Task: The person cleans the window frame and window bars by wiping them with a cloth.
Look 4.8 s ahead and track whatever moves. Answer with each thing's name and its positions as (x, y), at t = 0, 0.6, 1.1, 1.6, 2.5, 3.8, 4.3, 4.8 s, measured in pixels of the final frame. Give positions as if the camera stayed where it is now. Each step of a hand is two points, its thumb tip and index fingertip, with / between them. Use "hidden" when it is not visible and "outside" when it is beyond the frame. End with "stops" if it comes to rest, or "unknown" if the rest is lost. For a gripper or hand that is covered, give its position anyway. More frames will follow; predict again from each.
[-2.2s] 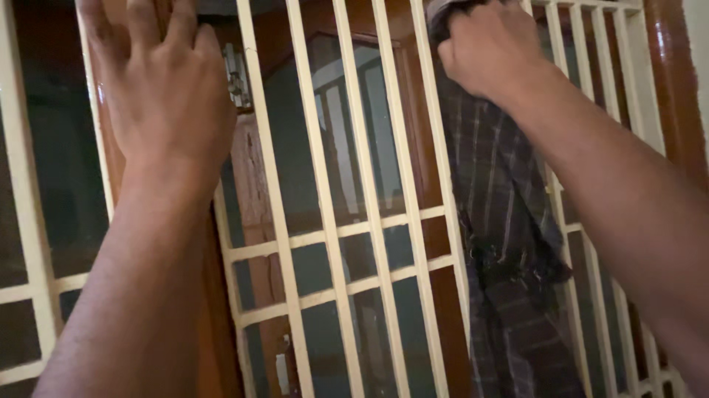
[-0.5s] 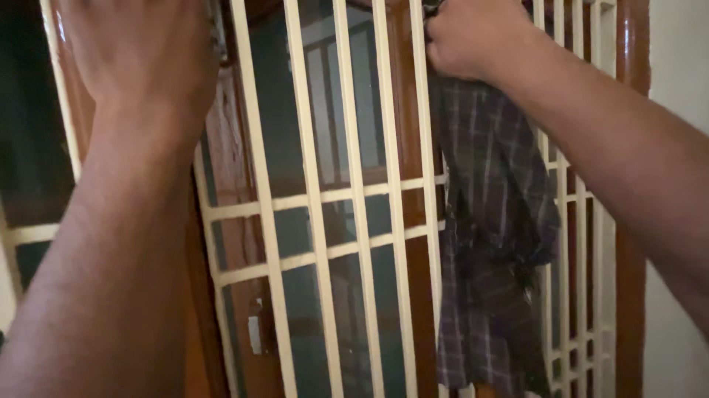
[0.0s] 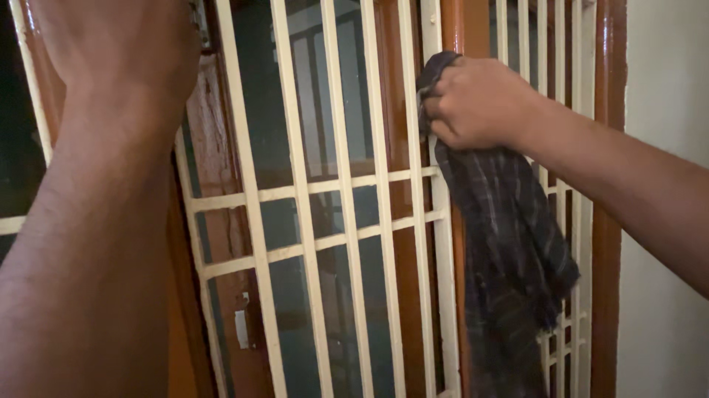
dark plaid cloth: (501, 227) (469, 214) (457, 234) (455, 221) (464, 230) (479, 246) (466, 279) (453, 330)
left hand: outside/(149, 2) (142, 27)/(142, 26) (296, 96)/(256, 14) (261, 104)/(242, 20) (239, 105)/(221, 40) (259, 102)/(231, 28) (254, 93)/(236, 25) (260, 104)/(233, 35)
right hand: (435, 122)/(444, 110) (430, 71)/(442, 66) (430, 122)/(439, 114) (431, 109)/(437, 98) (426, 110)/(438, 107) (434, 121)/(449, 116) (439, 179)/(437, 171) (416, 218)/(408, 207)

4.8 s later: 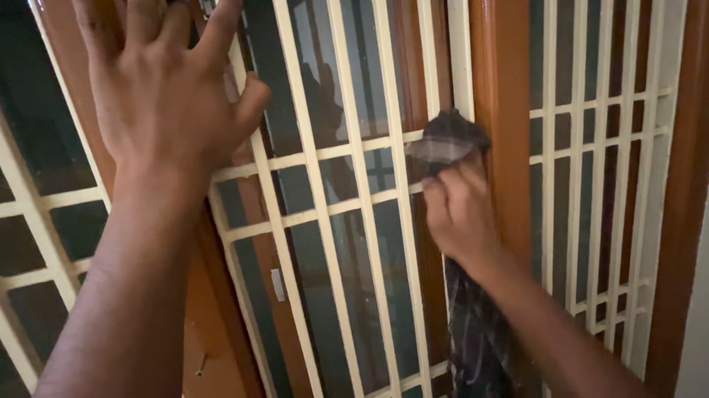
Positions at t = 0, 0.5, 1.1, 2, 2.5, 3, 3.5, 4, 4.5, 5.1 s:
dark plaid cloth: (471, 293) (457, 241) (426, 153) (440, 219) (445, 192) (444, 143) (444, 148) (445, 208) (445, 207) (439, 143)
left hand: (254, 70)/outside (247, 78)/(214, 6) (262, 71)/outside (253, 71)/outside stops
right hand: (434, 180)/(428, 168) (412, 108)/(411, 92) outside (410, 48)/(428, 56) (412, 30)/(415, 8) outside outside (416, 76)/(415, 46) (416, 77)/(414, 52) outside

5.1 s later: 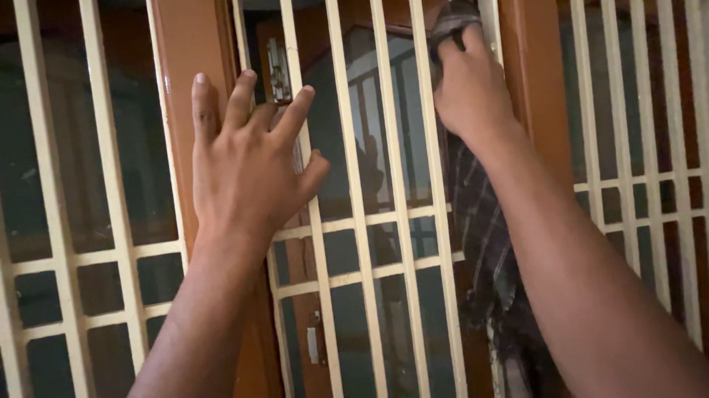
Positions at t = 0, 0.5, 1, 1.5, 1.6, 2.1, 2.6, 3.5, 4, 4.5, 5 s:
dark plaid cloth: (483, 216) (482, 211) (485, 245) (487, 281) (489, 279) (490, 239) (486, 221) (485, 239) (489, 220) (495, 289) (520, 342)
left hand: (319, 150)/(304, 89) (321, 151)/(307, 88) (322, 153)/(307, 89) (318, 149)/(306, 92) (317, 147)/(304, 88) (319, 151)/(305, 92) (323, 145)/(317, 84) (293, 132)/(248, 59) (293, 135)/(247, 64) (297, 128)/(253, 58) (292, 134)/(262, 70)
right hand: (443, 79)/(443, 52) (450, 64)/(440, 38) (455, 115)/(448, 85) (459, 160)/(452, 132) (458, 155)/(451, 127) (449, 111)/(455, 64) (438, 78)/(455, 35) (452, 103)/(453, 69) (444, 74)/(460, 35) (455, 129)/(474, 121) (486, 232)/(471, 207)

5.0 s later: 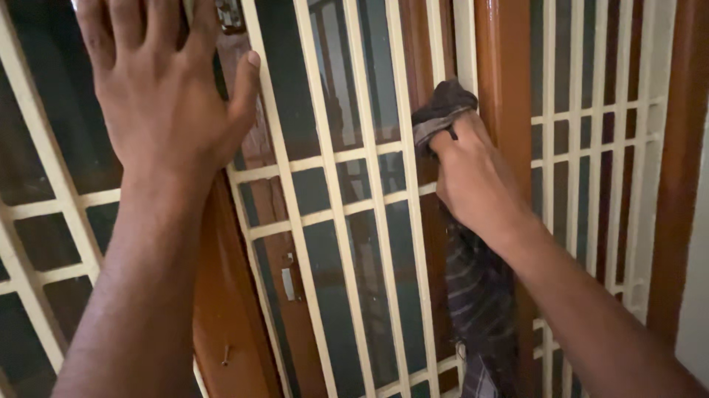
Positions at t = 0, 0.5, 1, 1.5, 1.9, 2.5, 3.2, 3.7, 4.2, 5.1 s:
dark plaid cloth: (476, 260) (466, 258) (463, 286) (459, 285) (441, 279) (425, 251) (416, 200) (449, 209) (482, 218) (408, 162)
left hand: (245, 56)/outside (235, 61)/(204, 2) (223, 85)/(219, 64) (224, 70)/(216, 58) (228, 74)/(219, 63) (234, 58)/(222, 54) (207, 84)/(179, 36) unknown
right hand: (450, 163)/(436, 139) (446, 166)/(429, 142) (441, 176)/(453, 156) (430, 187)/(438, 165) (378, 167)/(390, 167) (373, 120)/(392, 140) (364, 30)/(378, 39) unknown

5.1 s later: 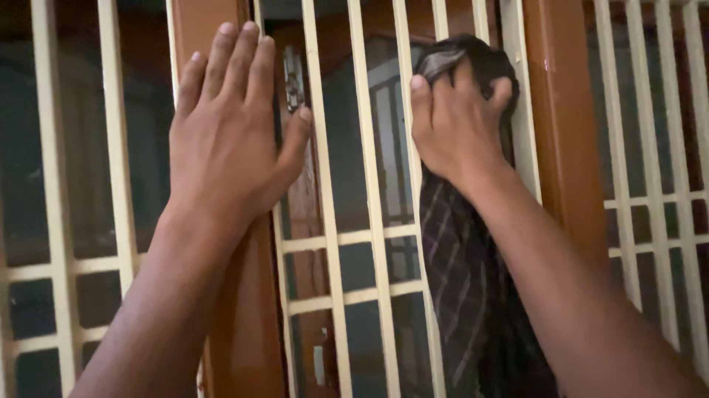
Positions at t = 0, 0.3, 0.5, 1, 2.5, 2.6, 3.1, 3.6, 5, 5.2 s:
dark plaid cloth: (463, 243) (453, 200) (453, 203) (463, 251) (451, 232) (451, 221) (449, 210) (456, 261) (424, 224) (432, 213)
left hand: (296, 107)/(256, 36) (299, 113)/(259, 32) (296, 121)/(259, 41) (295, 123)/(261, 49) (289, 117)/(258, 42) (288, 120)/(259, 44) (285, 119)/(257, 42) (288, 122)/(259, 43) (281, 115)/(270, 41) (286, 121)/(271, 47)
right hand: (422, 81)/(427, 84) (422, 29)/(427, 28) (422, 49)/(422, 38) (434, 117)/(429, 97) (427, 78)/(429, 73) (426, 63)/(430, 55) (424, 39)/(430, 48) (400, 113)/(407, 117) (389, 42)/(378, 32) (386, 54)/(375, 43)

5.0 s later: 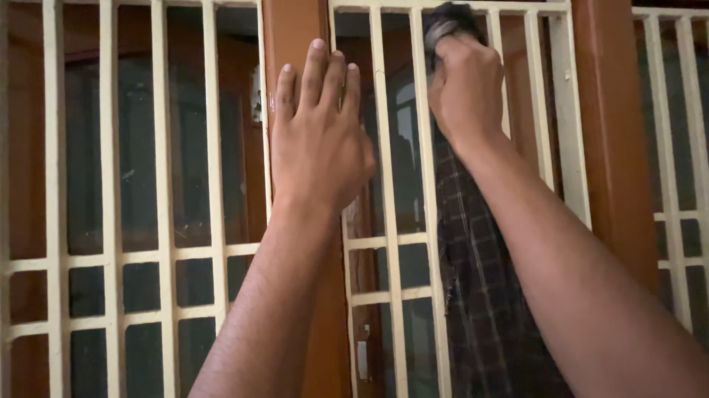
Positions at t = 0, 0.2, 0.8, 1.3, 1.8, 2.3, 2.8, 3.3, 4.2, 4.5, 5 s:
dark plaid cloth: (474, 227) (481, 217) (470, 226) (476, 264) (476, 251) (478, 256) (489, 312) (585, 291) (620, 266) (577, 248) (611, 334)
left hand: (353, 123)/(348, 58) (357, 129)/(348, 63) (355, 130)/(346, 60) (357, 129)/(350, 62) (353, 131)/(339, 79) (334, 154)/(334, 97) (334, 155)/(337, 102) (336, 153)/(338, 102) (334, 154)/(336, 104) (334, 158)/(335, 105) (331, 159)/(336, 107)
right hand: (448, 57)/(438, 48) (443, 68)/(433, 58) (443, 61)/(451, 59) (453, 103)/(459, 111) (447, 100)/(445, 83) (445, 76)/(449, 64) (480, 158)/(479, 158) (540, 108)/(531, 100) (492, 128)/(483, 130) (504, 72)/(502, 79) (504, 206)/(478, 210)

